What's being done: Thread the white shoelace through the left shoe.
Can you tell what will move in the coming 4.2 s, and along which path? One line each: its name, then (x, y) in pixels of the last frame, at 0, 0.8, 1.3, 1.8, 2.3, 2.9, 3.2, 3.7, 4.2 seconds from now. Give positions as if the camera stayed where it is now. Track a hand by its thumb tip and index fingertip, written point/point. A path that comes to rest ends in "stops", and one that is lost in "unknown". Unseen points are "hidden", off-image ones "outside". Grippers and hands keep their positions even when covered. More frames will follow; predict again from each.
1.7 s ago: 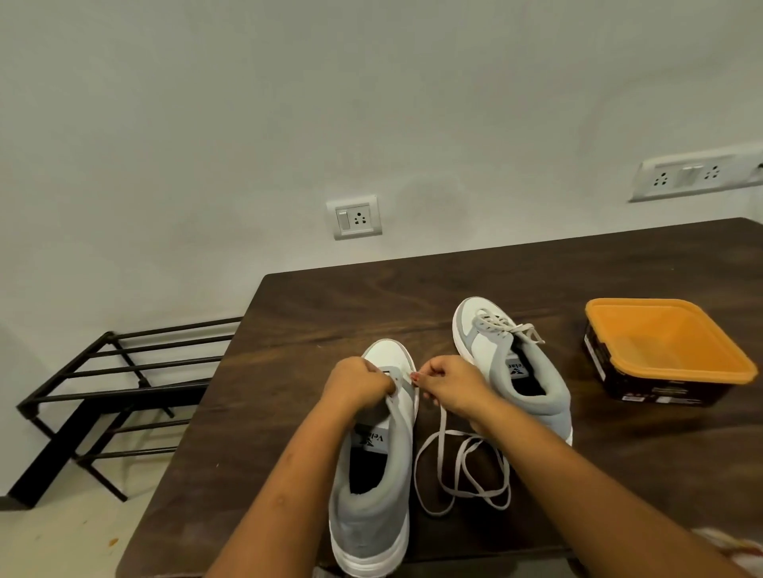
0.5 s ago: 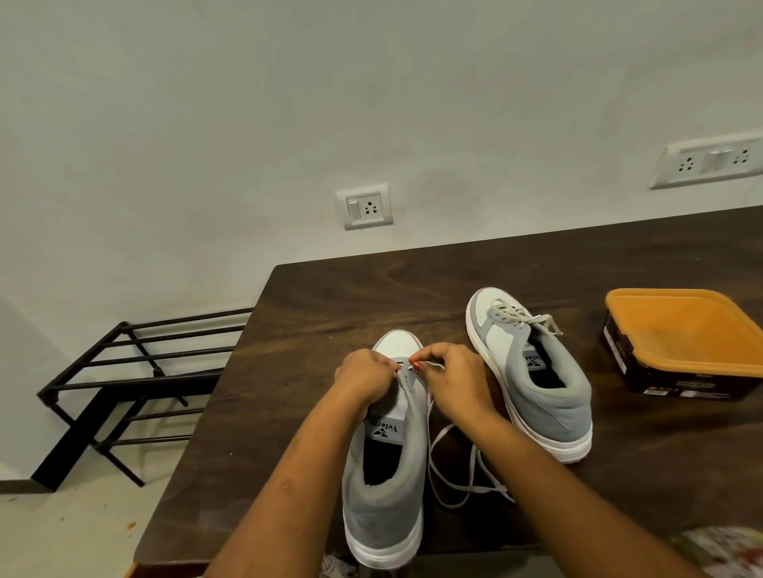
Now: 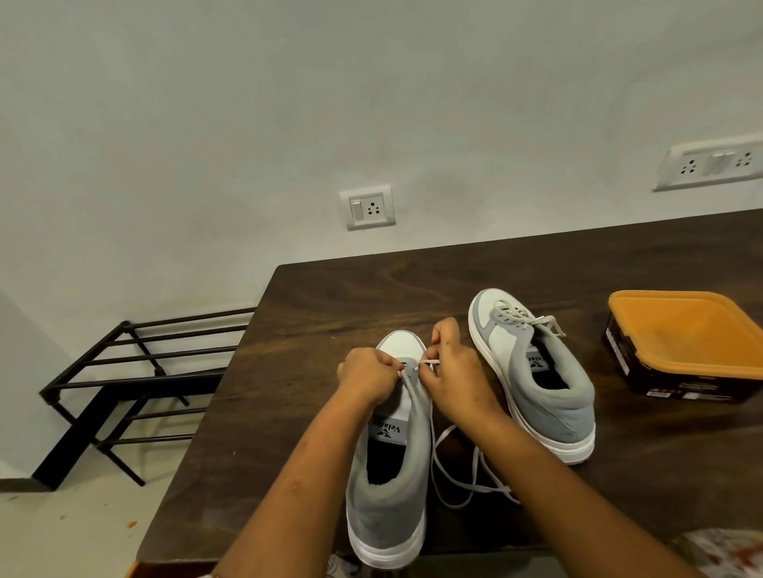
white shoelace: (463, 470) (476, 460) (476, 463) (472, 447) (470, 445) (462, 433) (440, 419) (456, 430) (481, 440)
left hand: (391, 372)/(406, 373) (401, 375)/(404, 389) (395, 366)/(403, 369) (338, 306)/(339, 302) (402, 390)/(394, 366) (356, 314)/(357, 307) (289, 323)/(294, 313) (378, 337)/(396, 350) (367, 319)/(373, 331)
right hand: (423, 363)/(430, 345) (423, 369)/(396, 362) (422, 366)/(397, 361) (419, 364)/(398, 361) (415, 371)/(396, 364) (425, 373)/(400, 363) (423, 373)/(397, 366) (433, 375)/(401, 362) (425, 376)/(398, 363)

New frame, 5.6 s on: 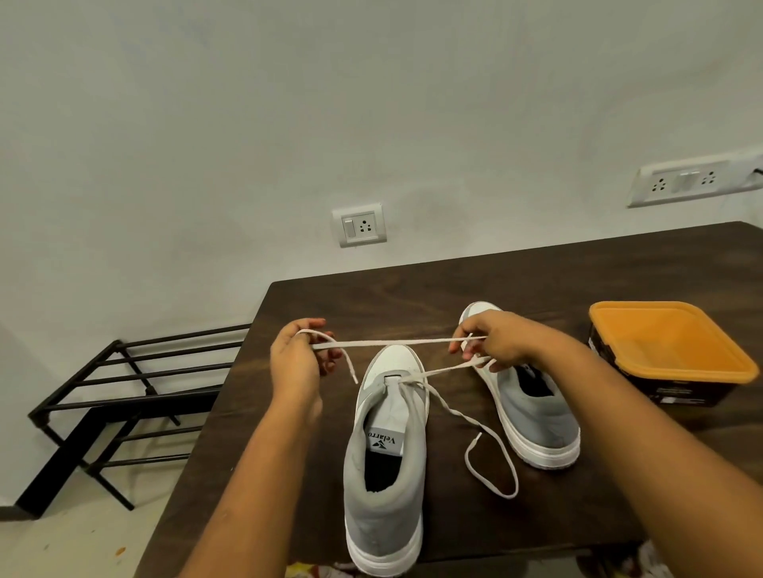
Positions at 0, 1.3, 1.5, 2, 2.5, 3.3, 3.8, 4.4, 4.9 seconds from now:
grey and white sneaker: (386, 455) (383, 457) (371, 461) (373, 464) (387, 465) stops
white shoelace: (429, 372) (460, 424) (457, 433) (457, 437) (479, 467) (494, 431) stops
left hand: (308, 343)/(326, 324) (368, 384)/(375, 379) (366, 389)/(374, 388) (370, 392)/(376, 392) (377, 395)/(386, 394) (379, 393)/(386, 393) stops
right hand: (476, 346)/(453, 355) (398, 361)/(380, 363) (399, 372)/(380, 376) (396, 381)/(387, 387) (401, 386)/(401, 392) (401, 385)/(402, 391) (398, 388)/(401, 389) (403, 381)/(398, 383) (404, 385)/(397, 369)

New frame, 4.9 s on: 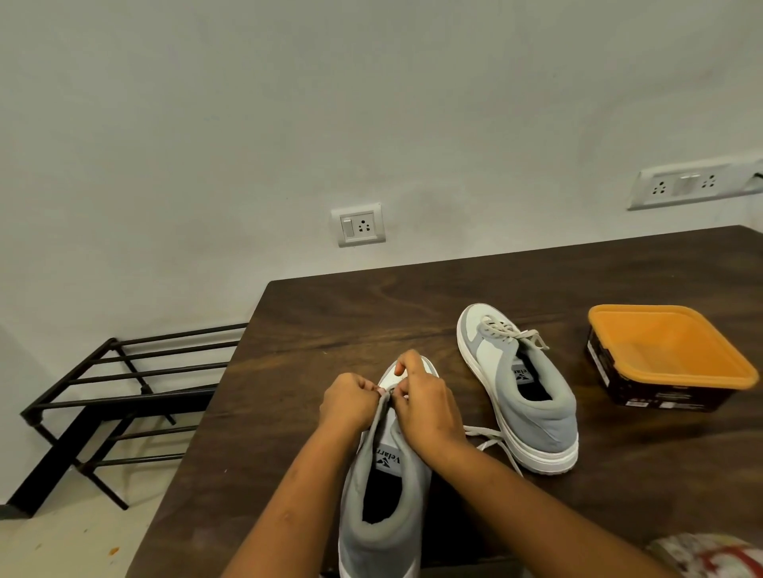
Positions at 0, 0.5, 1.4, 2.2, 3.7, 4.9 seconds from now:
grey and white sneaker: (385, 467) (386, 468) (386, 472) (385, 473) (408, 484) (403, 472)
white shoelace: (486, 437) (350, 369) (331, 381) (342, 353) (461, 415) (441, 437)
left hand: (378, 390)/(384, 399) (296, 339)/(307, 332) (249, 307)/(272, 319) (297, 317)/(308, 319) (439, 373)/(445, 376) (420, 420)/(398, 401)
right hand: (401, 387)/(395, 372) (392, 395)/(385, 376) (396, 388)/(379, 390) (405, 390)/(386, 391) (434, 364)/(435, 379) (415, 386)/(431, 408)

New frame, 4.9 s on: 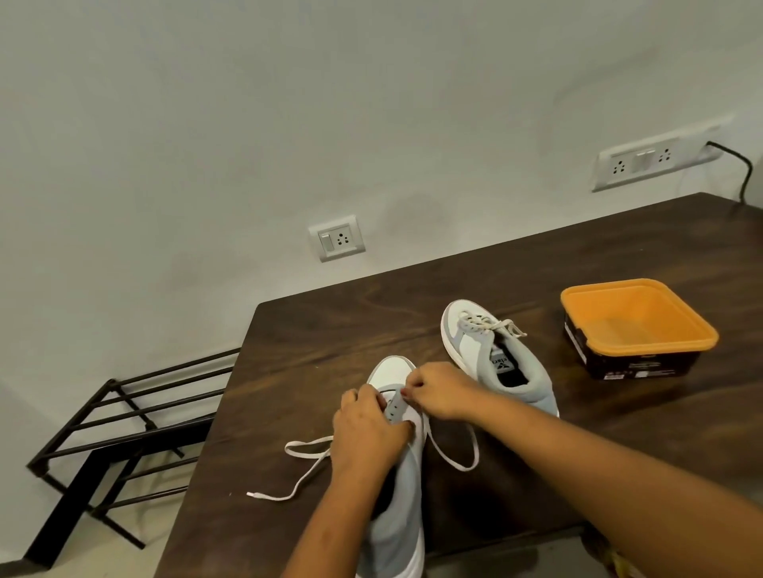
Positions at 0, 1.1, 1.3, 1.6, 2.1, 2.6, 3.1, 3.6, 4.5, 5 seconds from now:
grey and white sneaker: (396, 471) (383, 468) (381, 469) (378, 470) (379, 471) (380, 472) (379, 471) (383, 472) stops
white shoelace: (429, 433) (451, 440) (451, 453) (446, 471) (448, 479) (450, 478) (341, 402) (385, 406) (327, 475) (338, 461)
left hand: (408, 419)/(385, 404) (362, 401)/(368, 410) (360, 408)/(366, 411) (360, 408)/(366, 412) (365, 408)/(367, 412) (371, 409)/(370, 412) (270, 364)/(278, 353) (361, 395)/(367, 414) (331, 467)/(337, 479) (345, 424)/(355, 427)
right hand: (400, 387)/(417, 407) (404, 385)/(385, 389) (381, 396)/(375, 396) (374, 397)/(372, 402) (375, 398)/(374, 402) (370, 400)/(372, 402) (374, 415)/(364, 396) (416, 387)/(388, 391) (407, 396)/(388, 392) (408, 394)/(386, 390)

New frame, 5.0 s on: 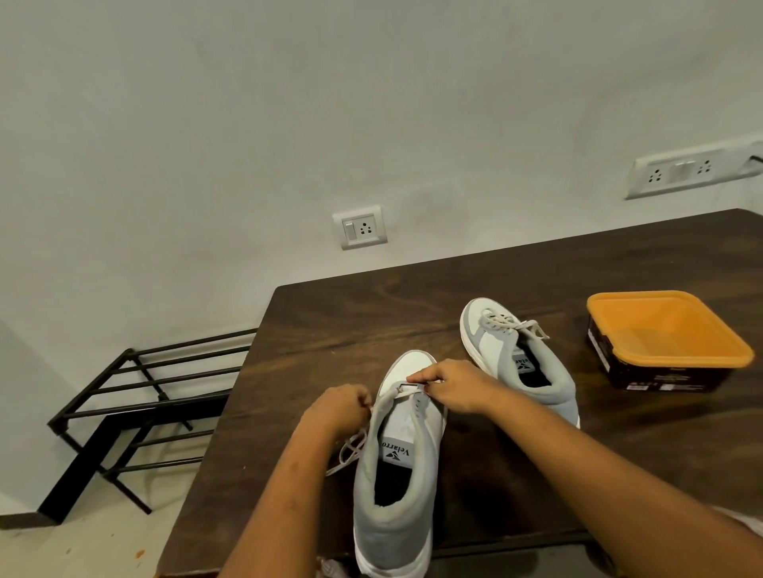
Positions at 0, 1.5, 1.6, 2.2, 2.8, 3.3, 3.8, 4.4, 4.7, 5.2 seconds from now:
white shoelace: (352, 446) (374, 347) (370, 392) (417, 399) (390, 387) (403, 388) (330, 453) (326, 455) (415, 381) (437, 360)
left hand: (361, 410)/(370, 414) (361, 331)/(367, 312) (333, 328)/(340, 314) (432, 341)/(437, 352) (402, 359)/(405, 368) (400, 389)/(401, 394) (407, 374)/(408, 375) (401, 375)/(409, 382) (399, 374)/(407, 377) (389, 378)/(394, 369)
right hand: (426, 386)/(403, 381) (371, 413)/(371, 422) (376, 382)/(376, 401) (414, 365)/(410, 372) (411, 379)/(425, 388) (428, 400)/(430, 417) (440, 412)/(412, 399) (416, 376)/(405, 390) (414, 382)/(414, 387) (521, 295)/(510, 283)

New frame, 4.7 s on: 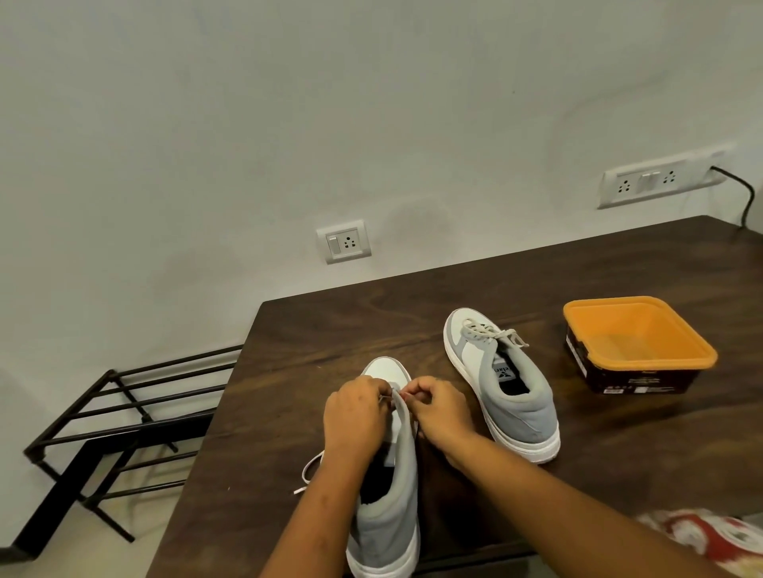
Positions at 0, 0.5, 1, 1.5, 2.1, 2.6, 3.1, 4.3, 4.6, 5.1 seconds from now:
white shoelace: (398, 393) (420, 372) (390, 395) (421, 357) (443, 425) (435, 428) (337, 483) (331, 486) (330, 486) (338, 409)
left hand: (383, 387)/(391, 389) (373, 391)/(378, 381) (368, 400)/(348, 383) (371, 398)/(366, 397) (394, 399)/(386, 402) (375, 410)/(382, 399) (356, 408)/(360, 414) (357, 414)/(368, 414) (369, 412)/(369, 415) (202, 369)/(201, 367)
right hand: (398, 394)/(398, 399) (498, 305)/(487, 294) (411, 389)/(411, 396) (441, 312)/(431, 316) (452, 345)/(422, 339) (413, 374)/(401, 376) (400, 407)/(391, 409) (374, 403)/(363, 394) (377, 403)/(362, 403) (371, 407)/(359, 403)

